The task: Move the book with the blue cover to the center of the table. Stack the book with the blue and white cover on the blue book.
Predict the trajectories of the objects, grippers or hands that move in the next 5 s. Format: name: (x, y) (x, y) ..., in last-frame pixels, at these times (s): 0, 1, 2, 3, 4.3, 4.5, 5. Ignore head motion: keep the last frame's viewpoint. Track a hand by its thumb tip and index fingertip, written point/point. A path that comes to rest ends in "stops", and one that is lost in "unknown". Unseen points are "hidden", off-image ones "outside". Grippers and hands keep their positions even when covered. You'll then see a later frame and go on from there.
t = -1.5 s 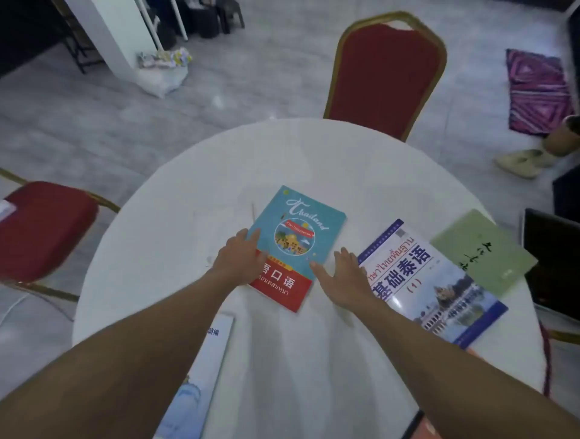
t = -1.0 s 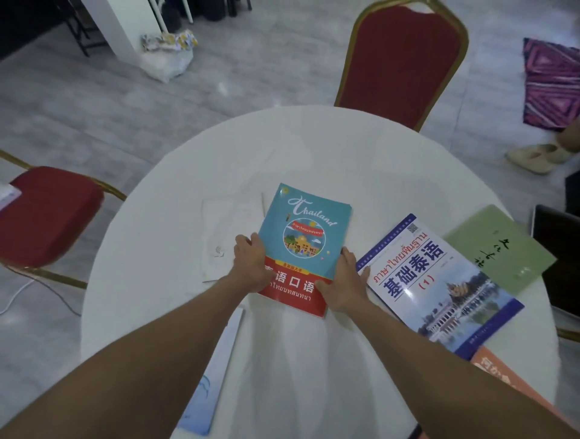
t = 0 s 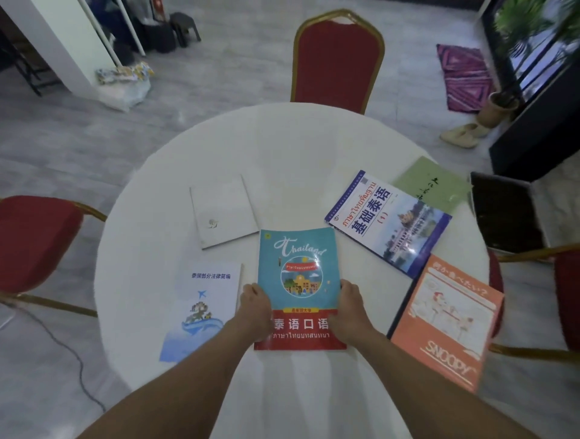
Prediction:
teal and red Thailand book: (300, 288) (299, 309) (299, 309) (299, 309) hidden hidden hidden
blue and white Thai textbook: (388, 222) (388, 222) (379, 227) (350, 256) (304, 299) stops
left hand: (272, 315)/(254, 287) (331, 283)/(321, 258) (361, 237)/(345, 218) (312, 256)/(307, 227) (274, 308)/(264, 278) (270, 309)/(263, 279) (270, 312)/(264, 281)
right hand: (323, 316)/(330, 290) (366, 280)/(377, 257) (403, 222)/(412, 215) (374, 273)/(378, 253) (324, 316)/(339, 290) (323, 317)/(342, 289) (325, 315)/(350, 284)

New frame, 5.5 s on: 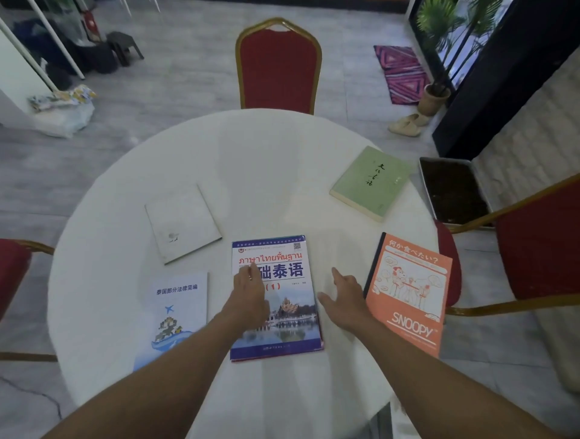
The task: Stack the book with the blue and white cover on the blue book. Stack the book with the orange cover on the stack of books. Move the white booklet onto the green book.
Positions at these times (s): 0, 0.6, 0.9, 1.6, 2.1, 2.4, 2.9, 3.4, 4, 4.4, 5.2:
orange Snoopy notebook: (409, 291) (403, 293) (399, 294) (339, 281) (281, 299) (275, 297) stops
left hand: (269, 298)/(255, 261) (383, 288)/(372, 278) (382, 291)/(372, 284) (317, 280)/(319, 275) (244, 312)/(241, 297) (243, 306)/(228, 284) (245, 305)/(229, 281) (246, 306)/(229, 281) (216, 296)/(203, 286) (179, 323)/(144, 326) (151, 325)/(132, 325)
right hand: (320, 289)/(336, 265) (427, 304)/(445, 295) (425, 310)/(433, 293) (370, 293)/(370, 273) (310, 301)/(313, 282) (297, 298)/(306, 280) (297, 296)/(307, 282) (296, 297)/(307, 281) (286, 278)/(305, 257) (220, 250)/(235, 230) (201, 242)/(209, 235)

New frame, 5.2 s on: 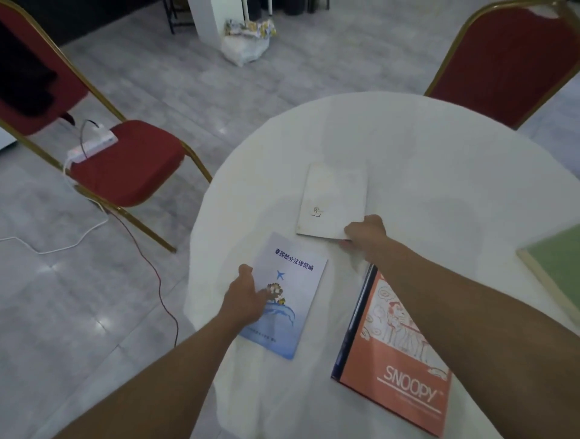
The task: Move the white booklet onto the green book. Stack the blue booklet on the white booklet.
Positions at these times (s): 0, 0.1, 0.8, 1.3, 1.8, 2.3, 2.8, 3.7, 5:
white booklet: (333, 202) (335, 201) (519, 229) outside outside outside outside hidden hidden
light blue booklet with airplane: (281, 294) (281, 295) (397, 260) (533, 269) (523, 258) (541, 248) outside outside (577, 308)
green book: (556, 272) (556, 272) (556, 272) (556, 272) (556, 272) (556, 272) (556, 272) (568, 271) (555, 304)
left hand: (271, 289)/(255, 279) (261, 283)/(255, 275) (367, 245)/(364, 215) (497, 249)/(492, 222) (491, 239)/(487, 221) (508, 229)/(517, 218) outside outside/(561, 239) (551, 294)/(531, 267)
right hand: (346, 233)/(351, 227) (347, 234)/(346, 223) (523, 277)/(541, 264) outside (577, 302)/outside (571, 288)/outside outside outside outside

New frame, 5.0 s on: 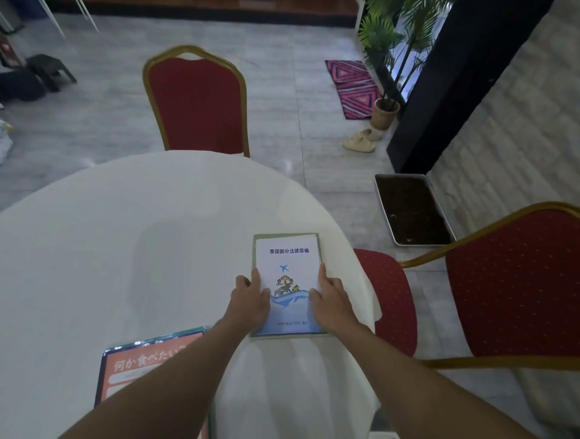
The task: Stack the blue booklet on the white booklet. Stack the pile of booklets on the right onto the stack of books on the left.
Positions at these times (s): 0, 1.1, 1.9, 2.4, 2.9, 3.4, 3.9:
teal and red Thailand book: hidden hidden hidden (74, 327) (86, 344) (90, 352) (109, 289)
orange Snoopy notebook: (150, 380) (150, 380) (180, 407) (137, 361) (138, 375) (136, 384) (151, 367)
left hand: (266, 287)/(253, 269) (166, 341)/(153, 328) (111, 416)/(112, 405) (29, 407)/(9, 376) (25, 436)/(20, 408) outside/(28, 413) (70, 394)/(66, 368)
right hand: (315, 286)/(324, 262) (233, 330)/(250, 307) (180, 406)/(201, 378) (135, 377)/(145, 344) (155, 394)/(156, 371) (158, 400)/(161, 376) (169, 363)/(175, 337)

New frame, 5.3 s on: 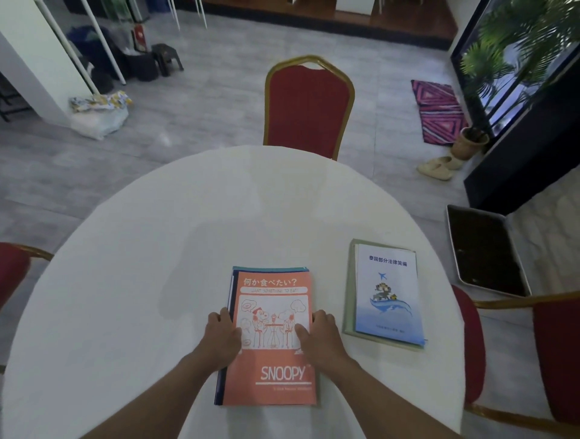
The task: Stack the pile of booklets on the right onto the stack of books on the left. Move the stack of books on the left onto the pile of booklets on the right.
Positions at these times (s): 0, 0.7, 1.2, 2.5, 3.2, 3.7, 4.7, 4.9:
light blue booklet with airplane: (388, 293) (385, 292) (382, 293) (396, 298) (393, 310) (395, 312) (384, 338) (384, 338)
green book: (382, 293) (382, 292) (379, 293) (399, 262) (396, 273) (398, 278) (382, 333) (382, 333)
left hand: (238, 326)/(231, 308) (363, 291)/(341, 287) (369, 286)/(347, 286) (380, 293)/(383, 268) (362, 299)/(368, 277) (367, 304)/(371, 276) (359, 318)/(346, 320) (361, 323)/(345, 319)
right hand: (297, 322)/(308, 320) (403, 293)/(422, 286) (401, 289)/(409, 293) (422, 303)/(433, 279) (424, 315)/(430, 294) (425, 322)/(427, 304) (416, 334)/(415, 335) (415, 336)/(414, 339)

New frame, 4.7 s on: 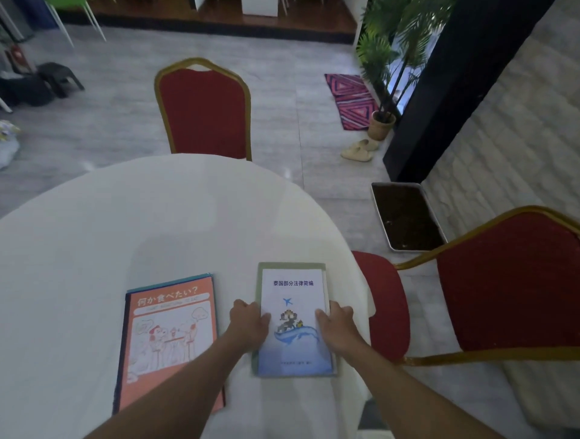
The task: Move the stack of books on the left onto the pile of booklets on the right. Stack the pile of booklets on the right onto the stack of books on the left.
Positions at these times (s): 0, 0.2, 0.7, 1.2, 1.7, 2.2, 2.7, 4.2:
orange Snoopy notebook: (169, 344) (169, 344) (169, 344) (173, 351) (171, 345) (162, 293) stops
left hand: (264, 308)/(255, 313) (267, 312)/(255, 312) (205, 312)/(194, 303) (133, 359)/(120, 362) (132, 351)/(127, 349) (127, 298)/(123, 301) (128, 305)/(114, 289) (261, 314)/(250, 318)
right hand: (320, 309)/(324, 310) (320, 311)/(324, 314) (269, 299)/(281, 283) (186, 346)/(215, 325) (190, 344)/(211, 321) (183, 288)/(202, 273) (177, 285)/(200, 274) (300, 308)/(319, 309)

